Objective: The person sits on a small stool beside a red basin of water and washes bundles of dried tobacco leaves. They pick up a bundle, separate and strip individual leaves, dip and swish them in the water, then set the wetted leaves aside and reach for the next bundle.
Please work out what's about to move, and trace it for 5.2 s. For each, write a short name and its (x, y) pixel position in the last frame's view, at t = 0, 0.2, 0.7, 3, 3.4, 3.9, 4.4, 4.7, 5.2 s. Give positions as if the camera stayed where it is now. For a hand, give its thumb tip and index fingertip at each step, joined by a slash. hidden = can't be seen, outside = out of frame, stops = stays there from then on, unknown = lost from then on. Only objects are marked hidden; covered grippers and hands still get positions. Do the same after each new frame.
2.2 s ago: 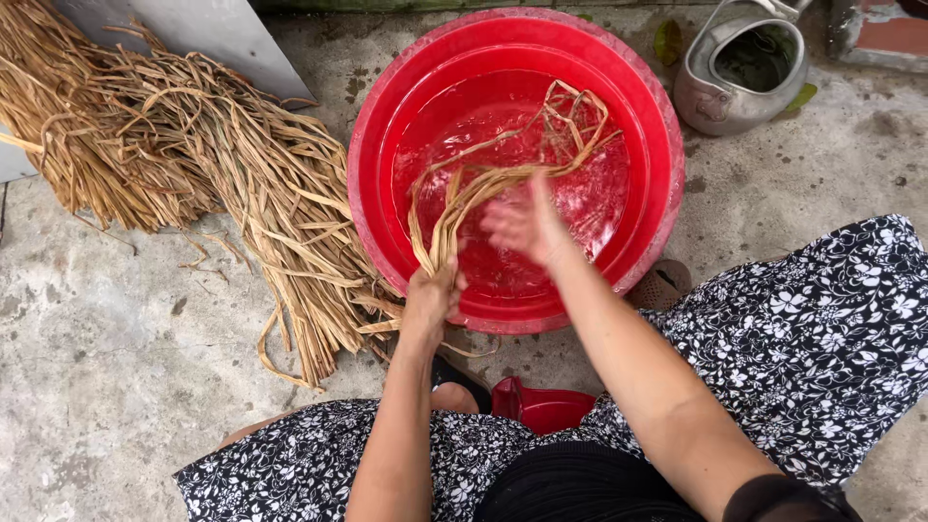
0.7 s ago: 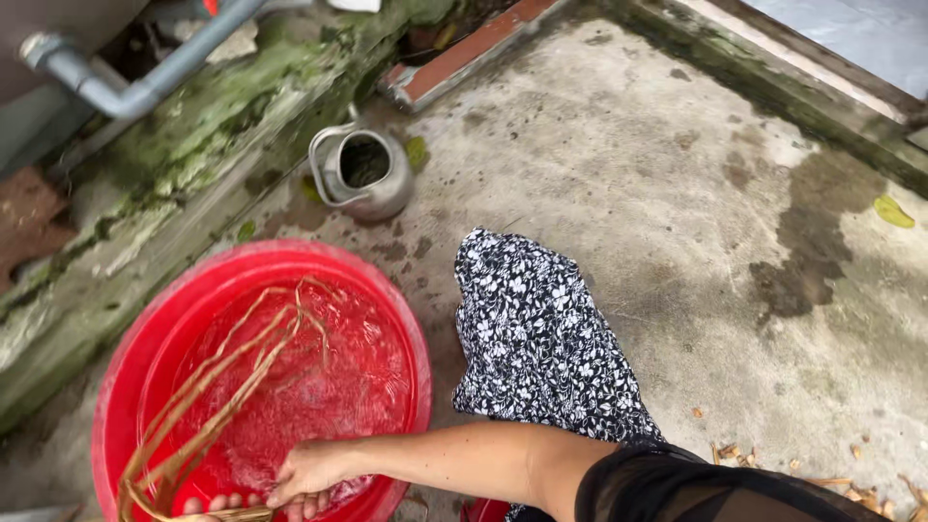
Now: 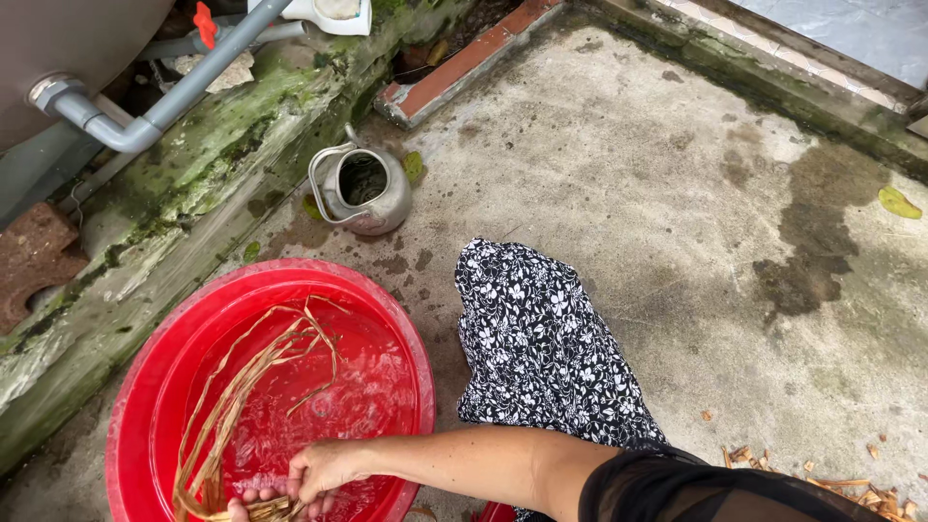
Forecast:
bunch of long dried leaves: (225, 403) (230, 410) (189, 443) (174, 466) (168, 459) (179, 435) (176, 431) (187, 416) (195, 400)
left hand: (221, 494)/(241, 480) (219, 504)/(238, 492) (255, 480)/(246, 467) (244, 474)/(243, 457) (243, 485)/(246, 460) (274, 473)/(282, 452) (266, 480)/(286, 453) (316, 444)/(340, 437) (341, 413)/(359, 416)
right hand: (292, 508)/(285, 501) (290, 512)/(289, 504) (308, 465)/(302, 462) (185, 478)/(165, 490) (294, 462)/(298, 464) (301, 472)/(310, 479) (307, 477)/(310, 480) (315, 467)/(325, 465) (338, 414)/(349, 406)

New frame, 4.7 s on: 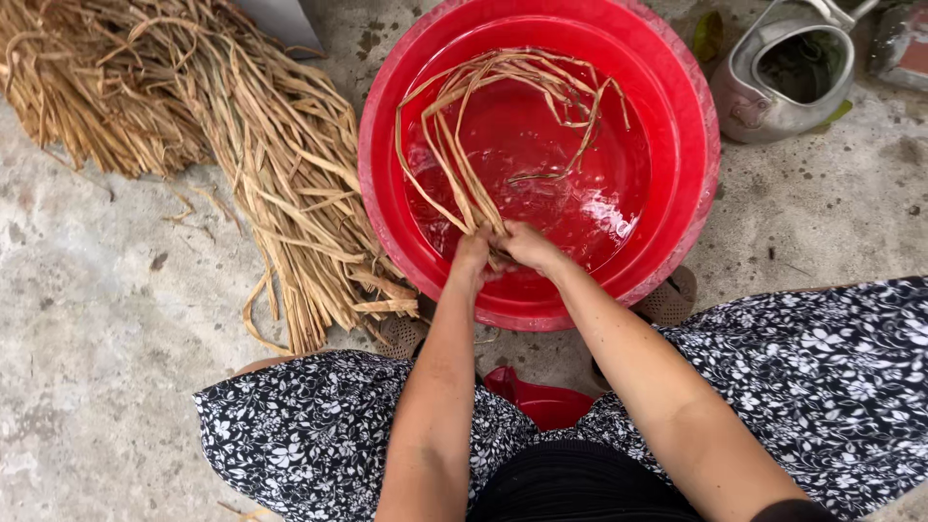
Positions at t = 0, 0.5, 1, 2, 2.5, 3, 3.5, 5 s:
bunch of long dried leaves: (461, 84) (465, 71) (466, 79) (549, 229) (500, 128) (530, 251) (456, 105) (610, 185)
left hand: (492, 216)/(505, 233) (522, 219)/(522, 234) (518, 216)/(523, 225) (451, 312)/(467, 332) (516, 264)/(518, 304) (395, 349)/(420, 355) (498, 238)/(506, 241) (461, 169)/(463, 167)
right hand: (482, 233)/(484, 238) (521, 217)/(528, 220) (492, 264)/(492, 262) (665, 79)/(638, 69) (472, 212)/(466, 209) (670, 140)/(651, 128) (499, 216)/(488, 225) (753, 178)/(744, 183)

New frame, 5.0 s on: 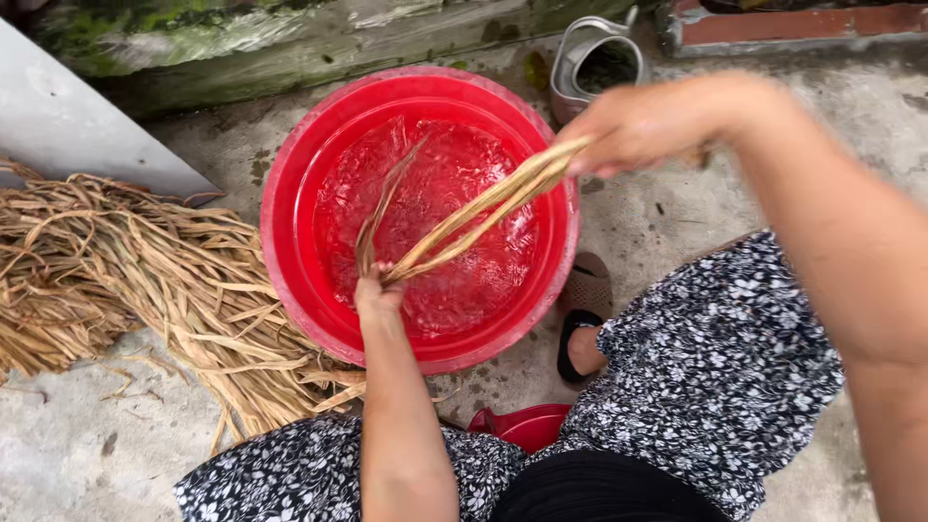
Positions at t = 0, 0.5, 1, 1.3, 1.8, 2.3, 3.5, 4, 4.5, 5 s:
bunch of long dried leaves: (471, 218) (575, 190) (643, 172) (674, 164) (705, 132) (632, 205) stops
bunch of long dried leaves: hidden hidden hidden hidden hidden hidden (187, 306) (244, 325) (364, 283) (382, 161)
left hand: (374, 247)/(375, 244) (387, 232)/(390, 229) (367, 260)/(370, 254) (355, 275)/(357, 269) (302, 293)/(297, 281) (276, 364)/(272, 366) (221, 330)/(205, 334) (271, 327)/(277, 326) (426, 311)/(389, 299) (424, 297)/(429, 281)

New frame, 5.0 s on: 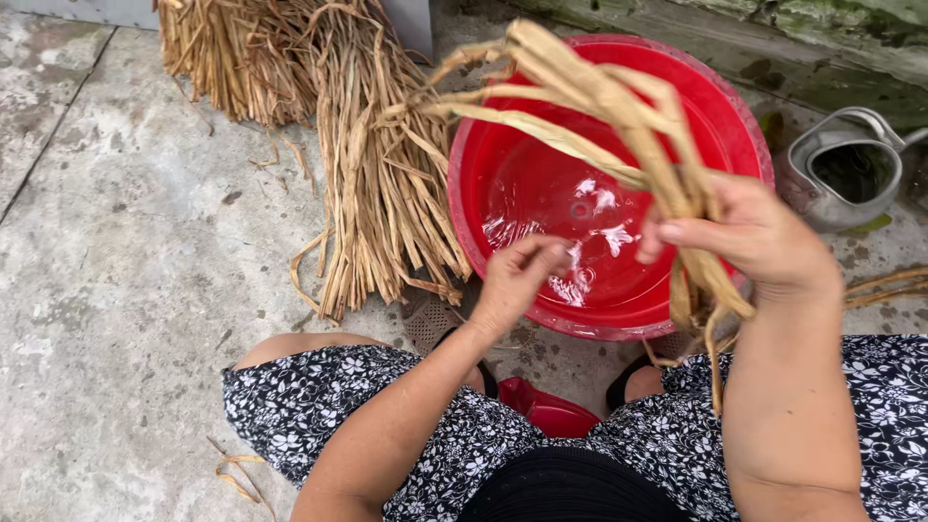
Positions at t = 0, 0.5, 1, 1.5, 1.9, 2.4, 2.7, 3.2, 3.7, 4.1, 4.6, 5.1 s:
bunch of long dried leaves: (624, 116) (805, 124) (599, 150) (605, 161) (636, 130) stops
thin dark brown leaf strand: hidden (606, 311) (606, 311) (584, 314) (539, 207) (530, 221) (518, 204) (530, 229) (529, 220) (562, 200) (563, 185) (593, 271)
left hand: (559, 251)/(569, 243) (499, 223)/(502, 216) (552, 309)/(579, 292) (589, 317)/(586, 310) (525, 185)/(528, 200) (464, 145)/(477, 158) (394, 126)/(412, 136) (526, 221)/(514, 212) (553, 267)/(538, 269) (565, 252)/(562, 254) (559, 259)/(554, 264) (566, 297)/(571, 305)
right hand: (666, 228)/(647, 202) (768, 164)/(753, 146) (647, 218)/(675, 222) (596, 255)/(606, 253) (590, 213)/(586, 199) (562, 258)/(552, 251) (604, 236)/(604, 236) (552, 290)/(546, 283) (538, 276)/(527, 273) (552, 235)/(556, 216) (546, 225)/(534, 218) (611, 221)/(607, 218)

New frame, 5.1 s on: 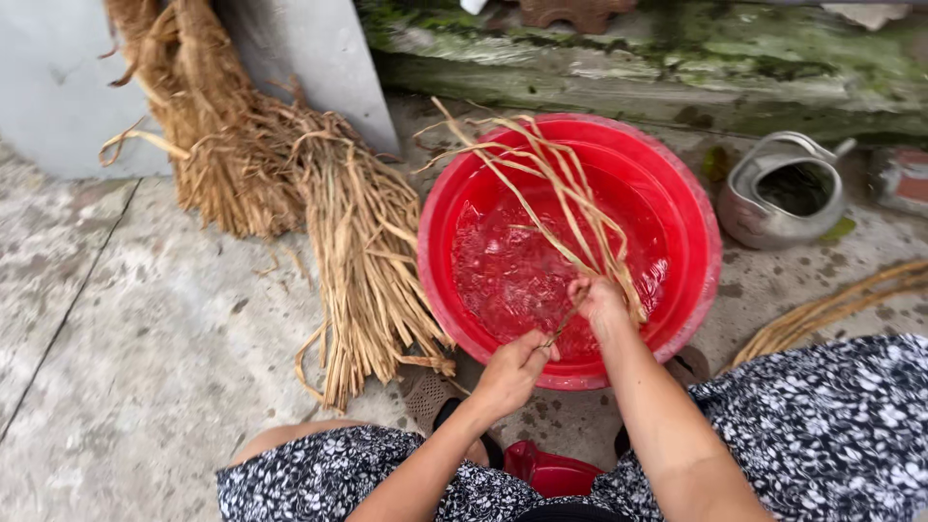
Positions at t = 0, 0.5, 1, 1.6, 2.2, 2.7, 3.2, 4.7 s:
bunch of long dried leaves: (548, 177) (548, 177) (548, 177) (548, 177) (548, 177) (548, 177) (548, 177) (558, 203)
thin dark brown leaf strand: (566, 319) (506, 284) (534, 300) (530, 307) (490, 267) (533, 267) (529, 273) (721, 330)
left hand: (543, 348)/(551, 356) (497, 313)/(505, 323) (449, 319)/(453, 344) (536, 357)/(541, 365) (509, 336)/(508, 325) (532, 321)/(526, 321) (487, 254)/(497, 255) (532, 307)/(534, 301)
right hand: (585, 268)/(580, 266) (504, 277)/(482, 300) (628, 261)/(607, 273) (529, 312)/(519, 316) (493, 302)/(479, 328) (556, 317)/(550, 308) (572, 275)/(563, 290) (562, 331)/(565, 334)

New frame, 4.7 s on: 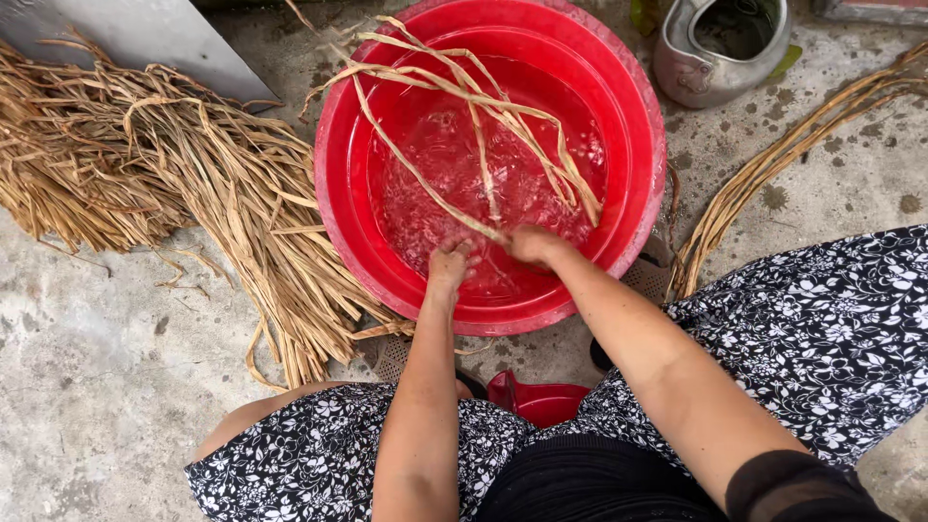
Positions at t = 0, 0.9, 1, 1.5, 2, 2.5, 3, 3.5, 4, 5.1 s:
bunch of long dried leaves: (471, 104) (467, 110) (467, 110) (476, 107) (492, 103) (491, 117) (470, 118) (472, 155) (468, 129) (479, 138)
left hand: (473, 231)/(474, 223) (494, 241)/(499, 232) (498, 245)/(503, 237) (509, 278)/(523, 283) (435, 242)/(447, 243) (466, 234)/(470, 226) (471, 249)/(458, 243) (415, 291)/(427, 290) (421, 246)/(428, 240) (485, 284)/(484, 295)
right hand: (512, 244)/(517, 245) (481, 224)/(471, 239) (472, 235)/(468, 244) (514, 188)/(505, 191) (542, 180)/(539, 179) (503, 201)/(502, 200) (460, 219)/(459, 224) (580, 142)/(566, 152) (449, 241)/(450, 250) (485, 199)/(481, 213)

